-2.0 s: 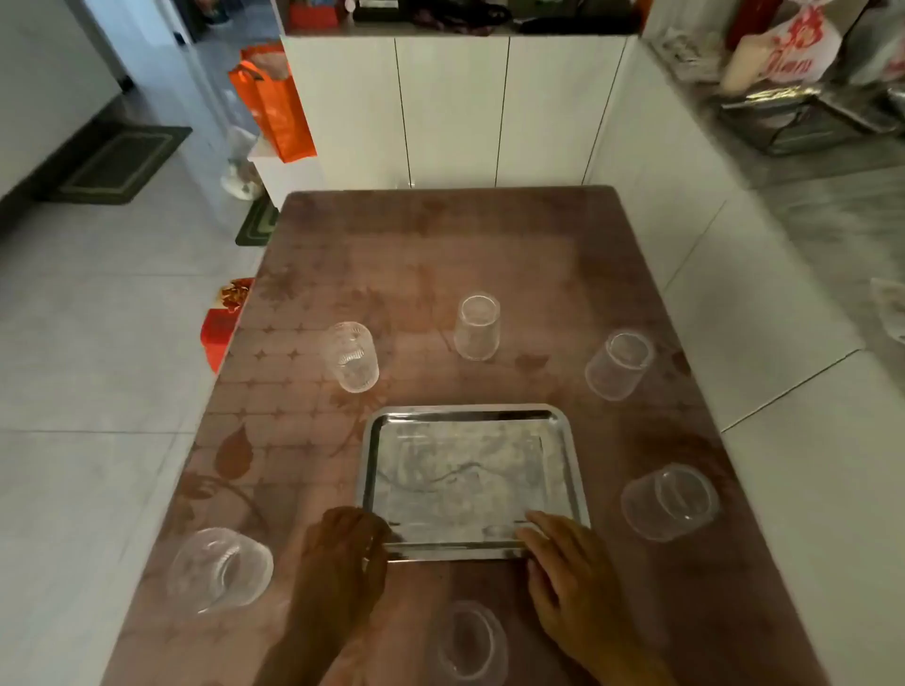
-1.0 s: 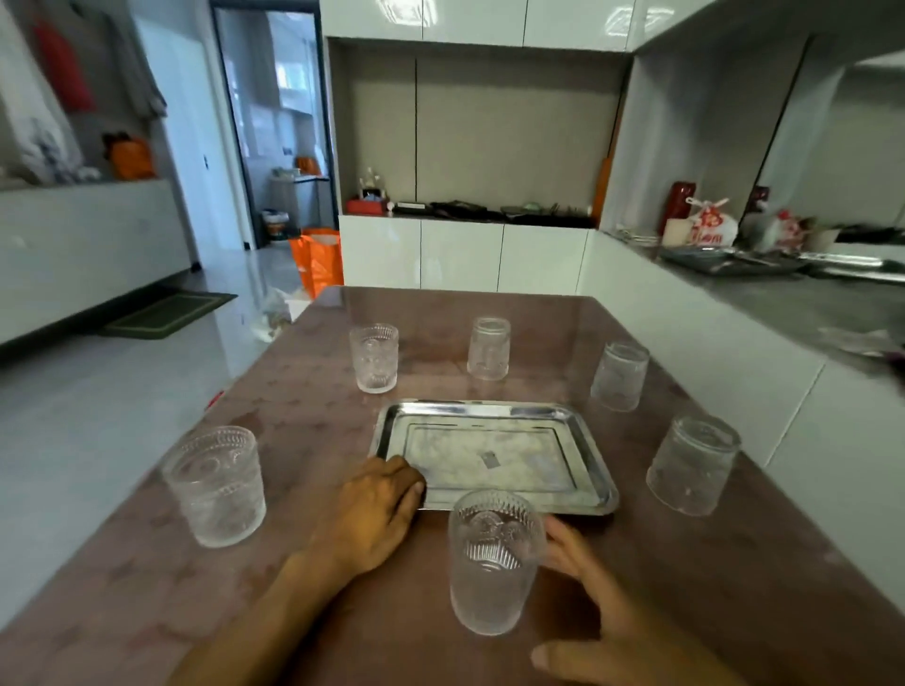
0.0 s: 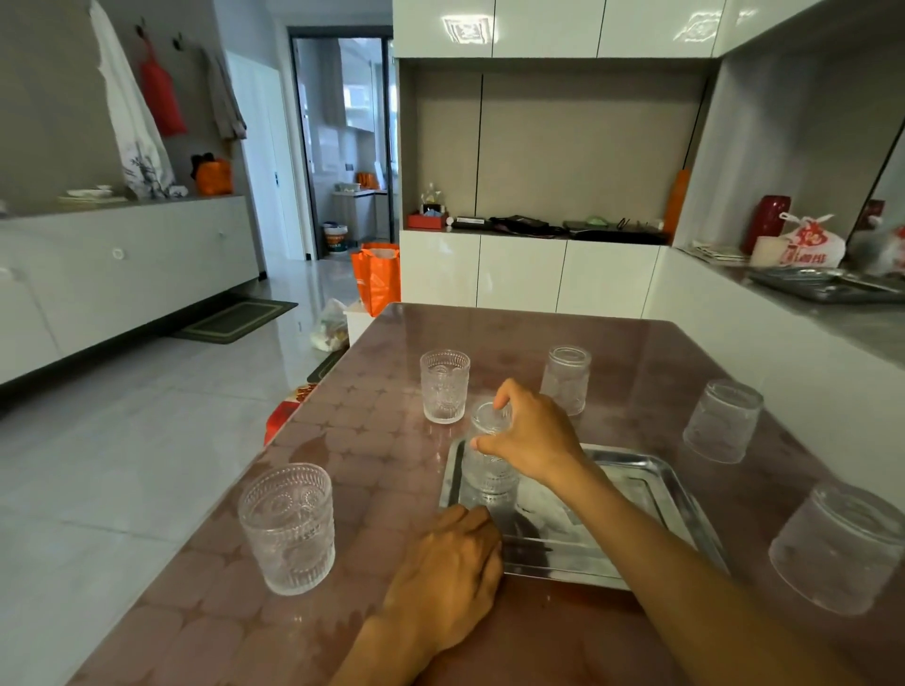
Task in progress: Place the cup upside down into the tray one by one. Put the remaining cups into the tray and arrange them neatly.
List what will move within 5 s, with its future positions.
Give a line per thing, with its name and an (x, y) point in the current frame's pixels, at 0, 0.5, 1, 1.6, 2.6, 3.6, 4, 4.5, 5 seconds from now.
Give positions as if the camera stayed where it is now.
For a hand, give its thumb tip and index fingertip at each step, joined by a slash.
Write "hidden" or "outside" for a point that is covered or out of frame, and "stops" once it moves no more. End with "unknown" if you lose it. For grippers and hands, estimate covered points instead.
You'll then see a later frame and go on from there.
clear ribbed glass cup: (290, 529) (290, 529) (521, 555) (573, 439) (567, 447) stops
clear ribbed glass cup: (837, 547) (837, 547) (837, 547) (837, 547) (837, 547) (628, 452) (621, 457) (630, 452) (630, 452)
left hand: (499, 542)/(497, 552) (344, 514)/(265, 427) (584, 635)/(554, 501) (521, 544)/(473, 457) (529, 555)/(495, 471) (522, 546)/(479, 462) (512, 545)/(483, 490) (463, 462)/(457, 457) (458, 468)/(453, 450)
right hand: (471, 445)/(497, 411) (494, 541)/(496, 520) (542, 494)/(482, 499) (550, 448)/(589, 402) (793, 521)/outside (593, 455)/(640, 409) (589, 468)/(624, 418) (669, 413)/(762, 358) (702, 424)/(720, 384)

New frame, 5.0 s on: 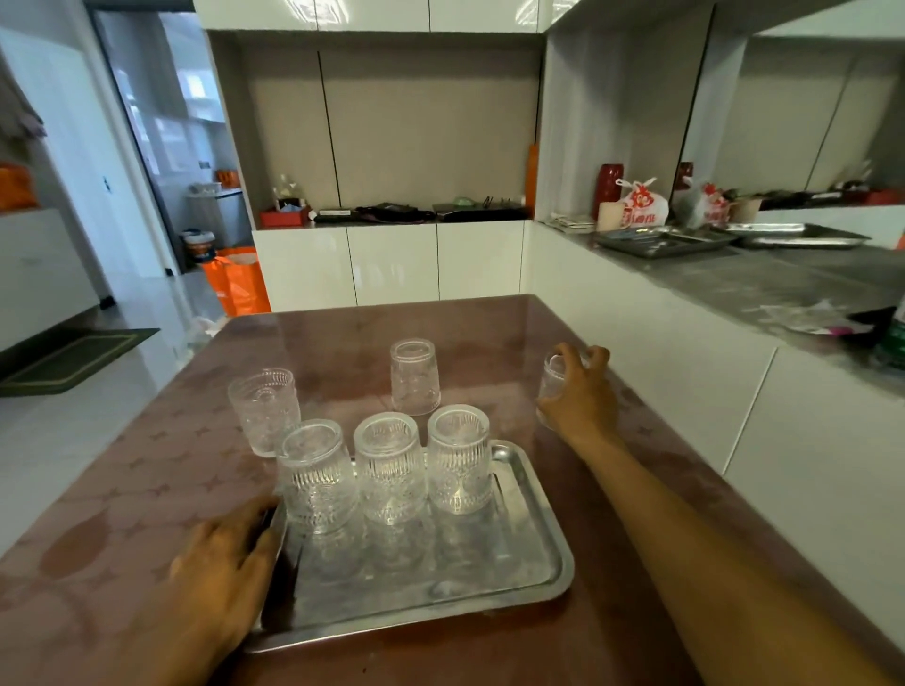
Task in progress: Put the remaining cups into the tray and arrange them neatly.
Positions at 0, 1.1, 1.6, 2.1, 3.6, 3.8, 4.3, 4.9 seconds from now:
clear ribbed glass cup: (560, 389) (296, 557) (299, 546) stops
clear ribbed glass cup: (266, 412) (266, 412) (266, 412) (267, 411) (387, 532) stops
left hand: (273, 515)/(274, 491) (236, 596)/(279, 544) (236, 509)/(171, 445) (298, 413)/(225, 375) (274, 548)/(276, 513) (272, 551)/(277, 517) (225, 522)/(217, 488) (224, 522)/(216, 483)
right hand: (544, 399)/(554, 355) (252, 585)/(272, 500) (325, 624)/(362, 476) (340, 616)/(378, 477) (352, 541)/(390, 483) (348, 549)/(388, 487) (407, 364)/(435, 324) (393, 376)/(397, 336)

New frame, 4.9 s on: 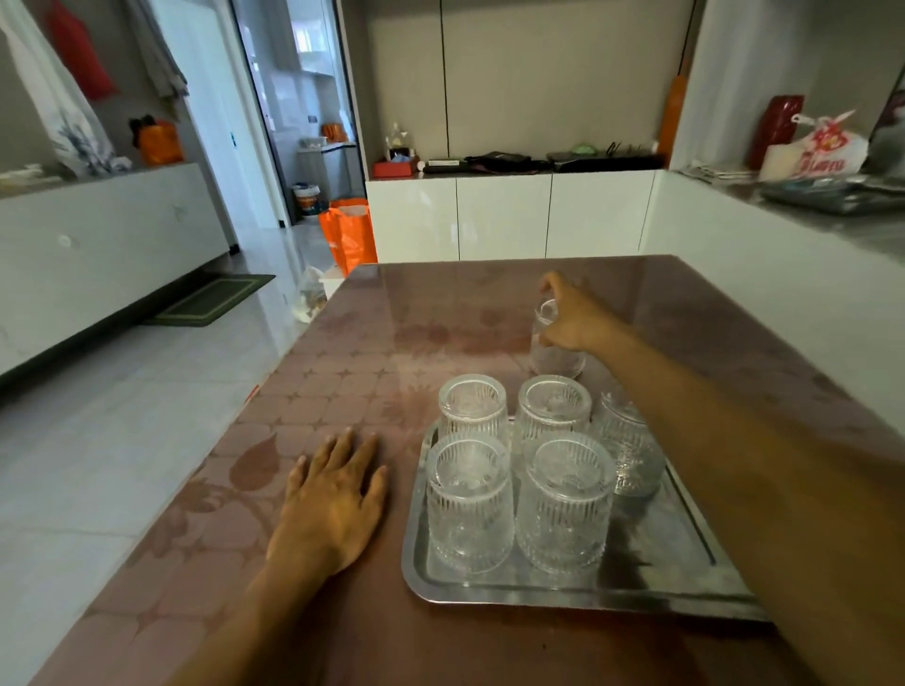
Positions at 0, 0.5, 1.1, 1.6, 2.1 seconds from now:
clear ribbed glass cup: (557, 339) (712, 355) (667, 521) (662, 511) (655, 505)
left hand: (381, 465)/(369, 426) (381, 474)/(369, 446) (377, 498)/(373, 480) (435, 582)/(426, 428) (445, 561)/(442, 410)
right hand: (538, 336)/(545, 293) (678, 349)/(681, 269) (632, 515)/(638, 459) (719, 618)/(678, 428) (685, 576)/(655, 407)

